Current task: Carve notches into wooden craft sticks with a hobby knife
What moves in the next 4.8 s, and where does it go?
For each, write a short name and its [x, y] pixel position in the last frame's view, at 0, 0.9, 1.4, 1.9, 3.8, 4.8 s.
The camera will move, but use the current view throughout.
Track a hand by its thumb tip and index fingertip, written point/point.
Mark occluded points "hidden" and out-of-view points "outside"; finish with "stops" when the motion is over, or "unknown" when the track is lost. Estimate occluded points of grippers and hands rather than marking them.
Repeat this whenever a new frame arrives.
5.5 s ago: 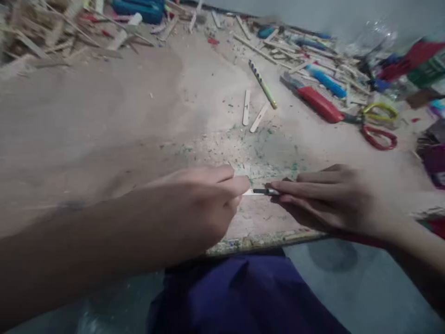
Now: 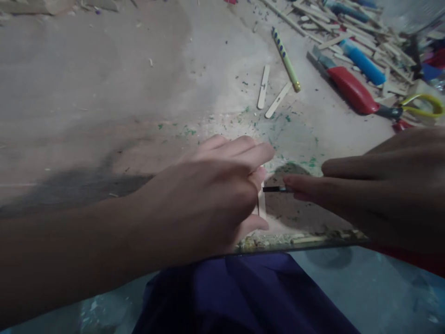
hobby knife with pale wooden handle: [286, 189] [286, 189] [288, 191] [303, 207] [287, 198] [287, 193]
wooden craft stick: [261, 198] [261, 197] [262, 197] [265, 210] hidden [258, 192]
left hand: [269, 223]/[254, 188] [269, 213]/[256, 183] [269, 218]/[259, 181] [239, 185]/[239, 200] unknown
right hand: [324, 192]/[291, 191] [296, 198]/[281, 184] [301, 201]/[279, 188] [323, 218]/[297, 199] [310, 209]/[280, 202] [299, 199]/[275, 191]

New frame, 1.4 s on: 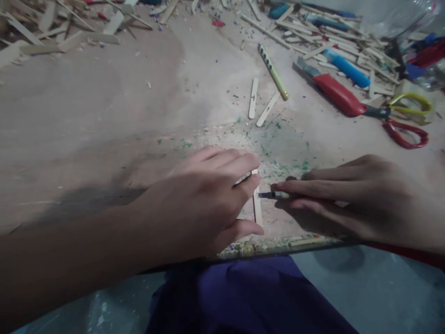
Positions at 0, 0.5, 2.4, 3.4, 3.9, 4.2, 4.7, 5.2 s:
hobby knife with pale wooden handle: [282, 195] [296, 209] [280, 201] [281, 196] [281, 202] [282, 212] [276, 201] [273, 202]
wooden craft stick: [257, 201] [260, 214] hidden [252, 197] [257, 200] [253, 198] [247, 203] [248, 201]
left hand: [265, 222]/[254, 186] [233, 191]/[236, 205] unknown
right hand: [294, 204]/[272, 192] [316, 219]/[290, 202] [302, 211]/[274, 205] [291, 201]/[270, 195] [290, 204]/[263, 196] [298, 213]/[266, 202] [305, 208]/[270, 201] [307, 211]/[274, 207]

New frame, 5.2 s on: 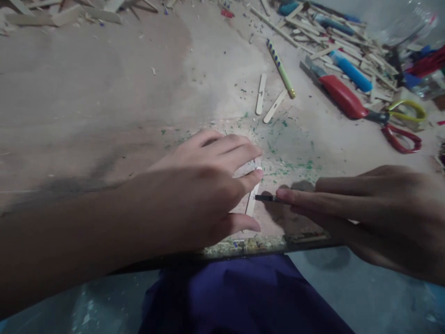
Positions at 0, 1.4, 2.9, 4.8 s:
hobby knife with pale wooden handle: [280, 199] [283, 197] [288, 181] hidden
wooden craft stick: [252, 199] [253, 198] [253, 196] [262, 178]
left hand: [259, 218]/[254, 180] [258, 223]/[257, 175] [259, 177]/[258, 168] [235, 167]/[228, 185]
right hand: [314, 209]/[281, 204] [306, 208]/[281, 200] [306, 189]/[285, 179] unknown

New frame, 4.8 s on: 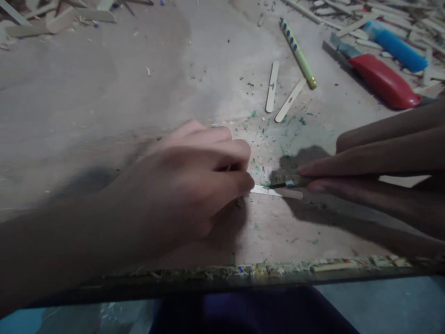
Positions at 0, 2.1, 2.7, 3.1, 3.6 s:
wooden craft stick: [273, 192] [268, 180] stops
left hand: [239, 180]/[232, 198] [224, 166]/[238, 186] [221, 165]/[232, 188] [221, 168]/[233, 185] [222, 171]/[233, 180]

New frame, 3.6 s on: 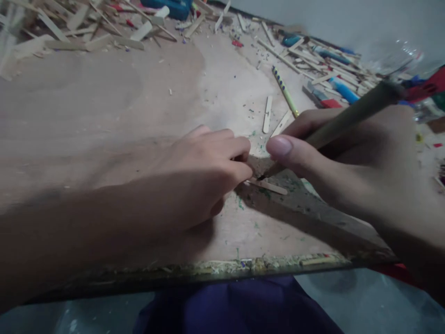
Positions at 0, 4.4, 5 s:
left hand: [226, 177]/[234, 186] [238, 167]/[230, 190] [243, 164]/[227, 187]

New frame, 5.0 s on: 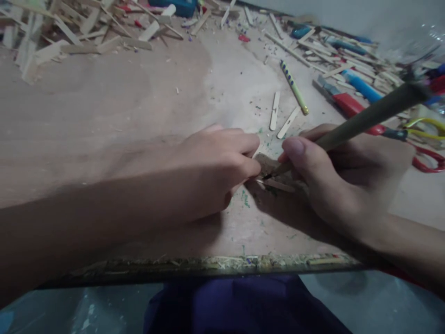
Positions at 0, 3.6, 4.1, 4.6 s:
hobby knife with pale wooden handle: [331, 140] hidden [296, 174] [297, 174]
wooden craft stick: [274, 184] [269, 173] [266, 174] [264, 171]
left hand: [250, 161]/[234, 185] [236, 165]/[229, 190] [236, 177]/[231, 192] [218, 187]/[230, 196]

